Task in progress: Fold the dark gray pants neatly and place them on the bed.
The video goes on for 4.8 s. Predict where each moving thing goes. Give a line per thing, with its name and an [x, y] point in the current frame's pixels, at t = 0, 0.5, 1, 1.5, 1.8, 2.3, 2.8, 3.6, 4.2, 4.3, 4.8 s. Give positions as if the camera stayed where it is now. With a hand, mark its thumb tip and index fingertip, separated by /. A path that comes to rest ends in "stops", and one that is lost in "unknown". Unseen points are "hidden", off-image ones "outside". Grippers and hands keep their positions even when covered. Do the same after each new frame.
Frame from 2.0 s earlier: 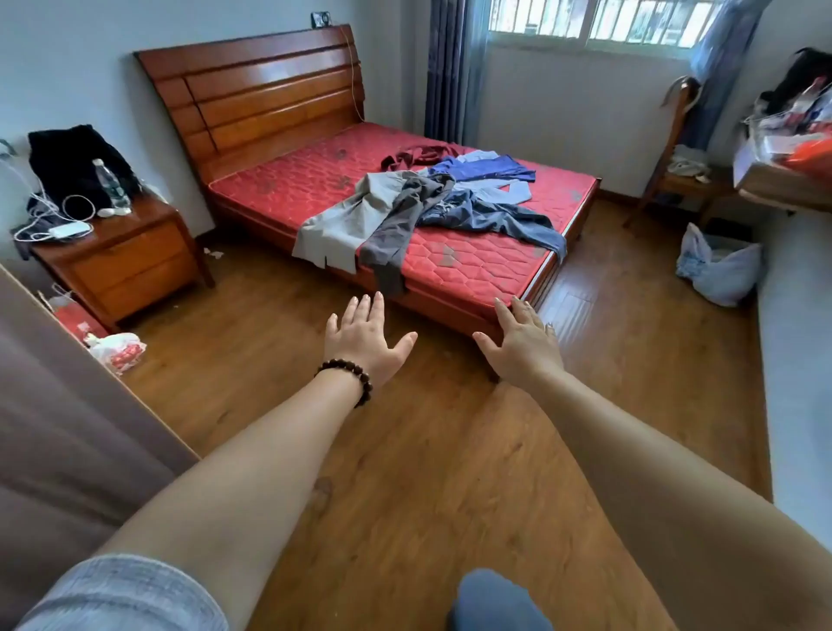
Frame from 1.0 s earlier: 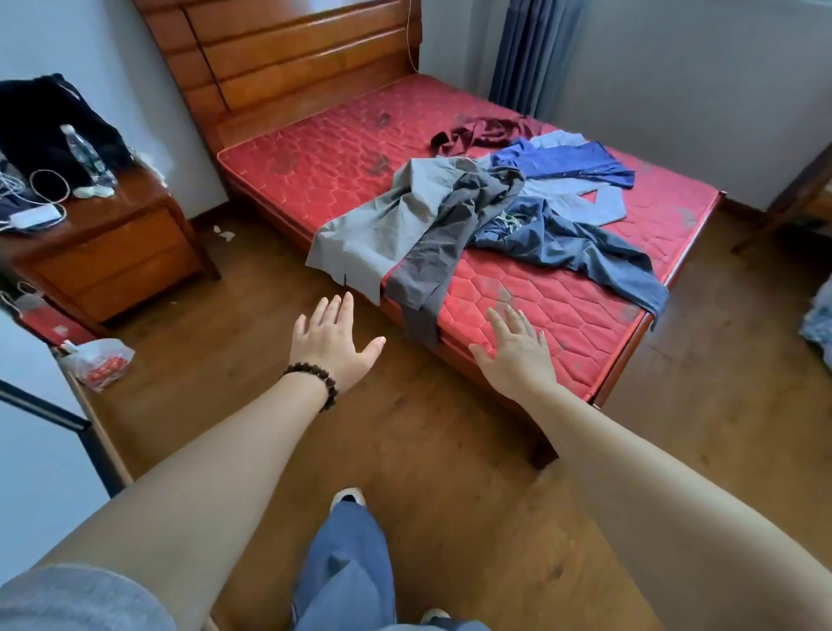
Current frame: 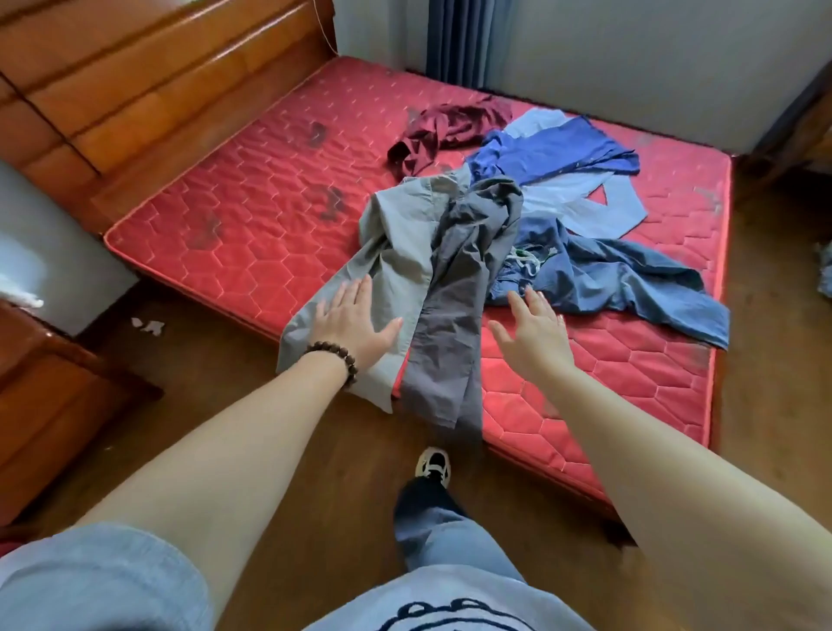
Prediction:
dark gray pants: [458, 297] [458, 297] [458, 297] [458, 297] [458, 297] [472, 274] [456, 311] [443, 324] [452, 288] [457, 261] outside
left hand: [398, 314]/[364, 272] [432, 219]/[411, 189] [430, 184]/[419, 160] [446, 204]/[434, 181] [465, 211]/[454, 186] [468, 208]/[471, 210] [450, 252]/[452, 256] [449, 251]/[443, 230] [469, 214]/[459, 207] [474, 187]/[461, 177] outside
right hand: [494, 318]/[512, 288] [498, 240]/[517, 223] [482, 204]/[503, 193] [482, 217]/[501, 209] [483, 211]/[507, 204] [501, 218]/[498, 219] [483, 271]/[483, 271] [457, 241]/[479, 229] [475, 200]/[478, 202] [480, 167]/[486, 171] outside

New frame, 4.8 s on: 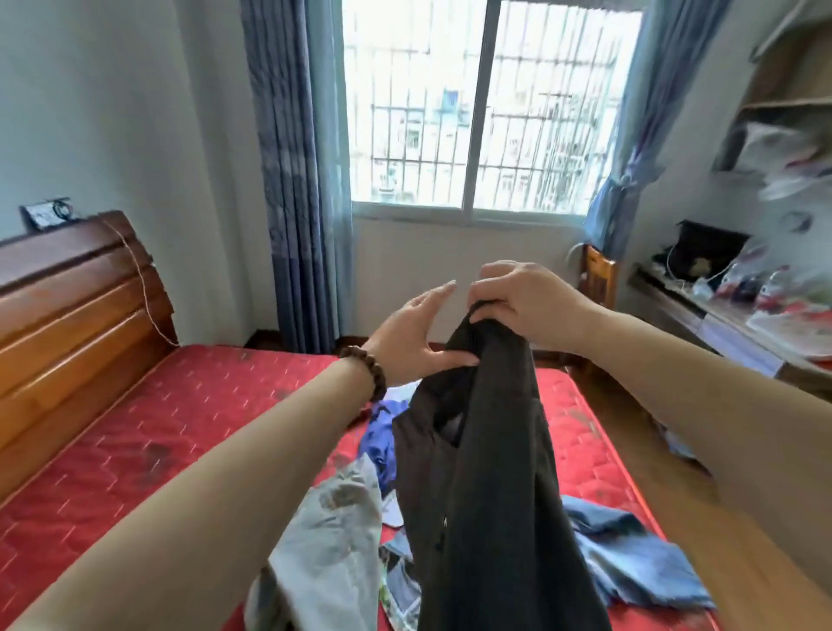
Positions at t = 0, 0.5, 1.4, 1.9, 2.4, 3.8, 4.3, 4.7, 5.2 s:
dark gray pants: [494, 488] [529, 486] [427, 330] [375, 346] [353, 374] [417, 409] [425, 411] [415, 409] [402, 399]
left hand: [472, 357]/[457, 291] [557, 393]/[546, 390] [318, 316]/[315, 306] [197, 287]/[188, 294] [151, 263]/[160, 255] [396, 255]/[370, 244] [427, 285]/[413, 279] [413, 307]/[409, 304] [374, 341]/[376, 327]
right hand: [470, 306]/[466, 309] [561, 322]/[556, 331] [474, 97]/[471, 95] [466, 186]/[463, 175] [474, 199]/[472, 201] [424, 243]/[460, 244] [439, 248]/[445, 240] [436, 264]/[423, 207] [409, 254]/[428, 245]

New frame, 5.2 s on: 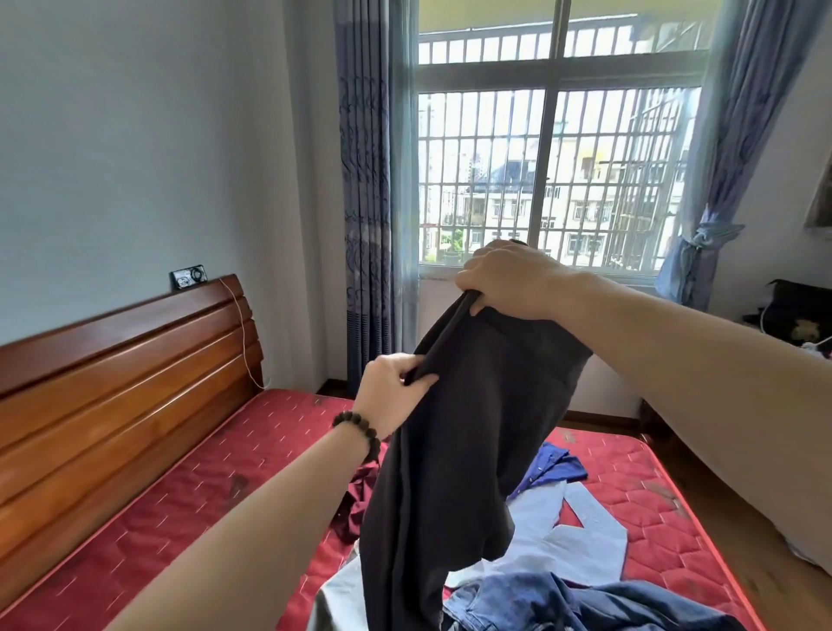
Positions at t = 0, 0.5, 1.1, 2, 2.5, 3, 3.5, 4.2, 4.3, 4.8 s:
dark gray pants: [458, 436] [463, 413] [293, 414] [119, 617] outside [173, 545] [163, 541] outside outside outside
left hand: [434, 375]/[436, 364] [415, 437]/[405, 446] [164, 395]/[157, 399] outside outside [46, 417]/[78, 404] [15, 418]/[36, 402] outside outside outside
right hand: [465, 304]/[480, 297] [474, 283]/[492, 279] [383, 313]/[412, 309] outside outside/[109, 369] [186, 435]/[165, 459] [141, 406]/[152, 399] outside outside outside

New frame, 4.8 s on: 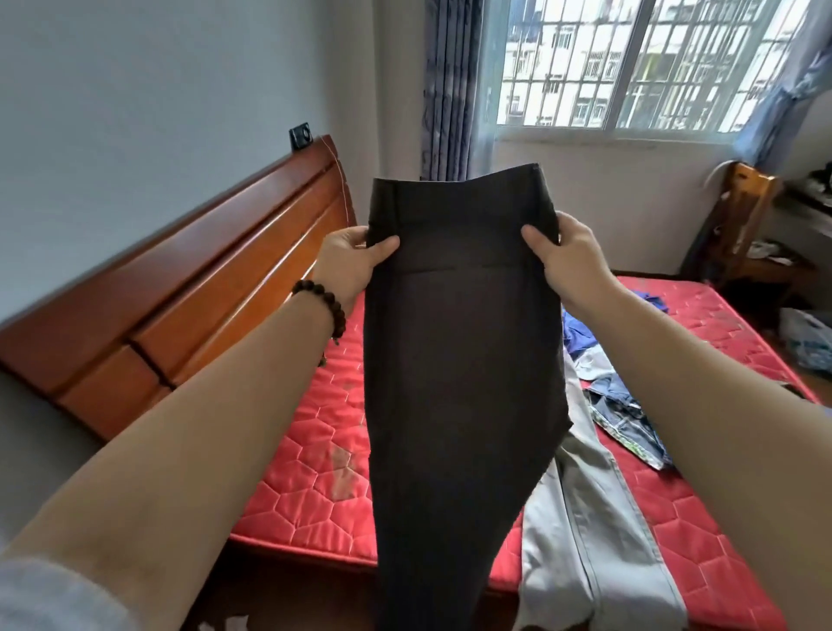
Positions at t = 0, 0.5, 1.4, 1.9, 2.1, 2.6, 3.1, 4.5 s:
dark gray pants: [458, 403] [459, 407] [444, 438] [444, 456] [443, 447] stops
left hand: [398, 243]/[397, 236] [430, 281]/[429, 277] [414, 345]/[410, 343] [409, 379]/[403, 382] [409, 366]/[403, 369] [431, 380]/[430, 365] [432, 406]/[429, 388] [418, 542]/[413, 517]
right hand: [522, 226]/[520, 221] [502, 271]/[501, 267] [451, 342]/[455, 342] [453, 375]/[460, 376] [454, 360]/[460, 359] [432, 377]/[437, 364] [436, 404]/[443, 389] [430, 541]/[437, 516]

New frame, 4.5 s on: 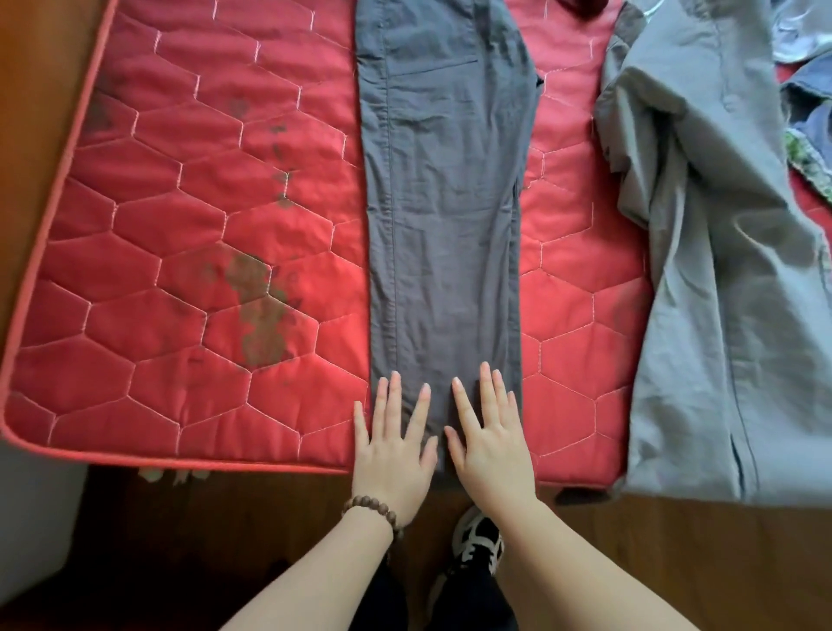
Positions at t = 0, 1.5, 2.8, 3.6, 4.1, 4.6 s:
dark gray pants: [445, 221] [448, 216] [450, 227] [452, 247] [455, 179] [452, 178]
left hand: [431, 436]/[417, 388] [413, 353]/[408, 364] [434, 452]/[419, 468] [391, 491]/[431, 463] [394, 305]/[419, 299] [402, 213]/[399, 226]
right hand: [452, 426]/[463, 380] [508, 348]/[513, 353] [519, 446]/[537, 446] [575, 501]/[534, 459] [563, 324]/[563, 329] [487, 215]/[500, 238]

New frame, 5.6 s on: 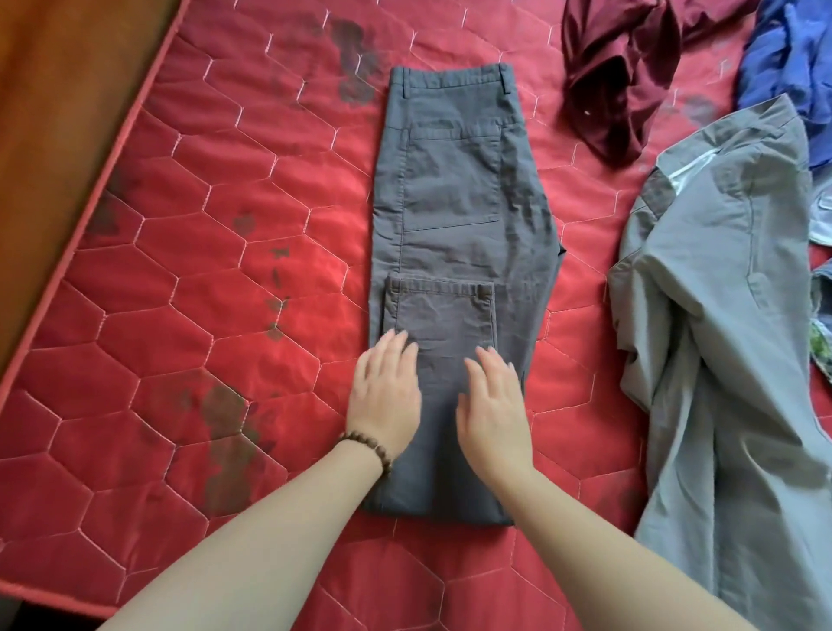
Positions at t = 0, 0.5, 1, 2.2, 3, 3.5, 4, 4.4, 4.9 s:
dark gray pants: [455, 293] [455, 293] [455, 293] [454, 268] [453, 258] [457, 244] stops
left hand: [412, 380]/[412, 344] [422, 325]/[411, 283] [417, 420]/[426, 378] [403, 276]/[409, 288] [385, 252]/[372, 271] [446, 290]/[445, 257] [443, 224]/[438, 210] [432, 203]/[426, 170] [438, 206]/[429, 160]
right hand: [472, 402]/[472, 366] [451, 336]/[465, 298] [465, 430]/[476, 382] [500, 284]/[494, 299] [510, 271]/[516, 284] [459, 294]/[453, 256] [498, 209]/[496, 173] [448, 202]/[444, 169] [451, 195]/[451, 164]

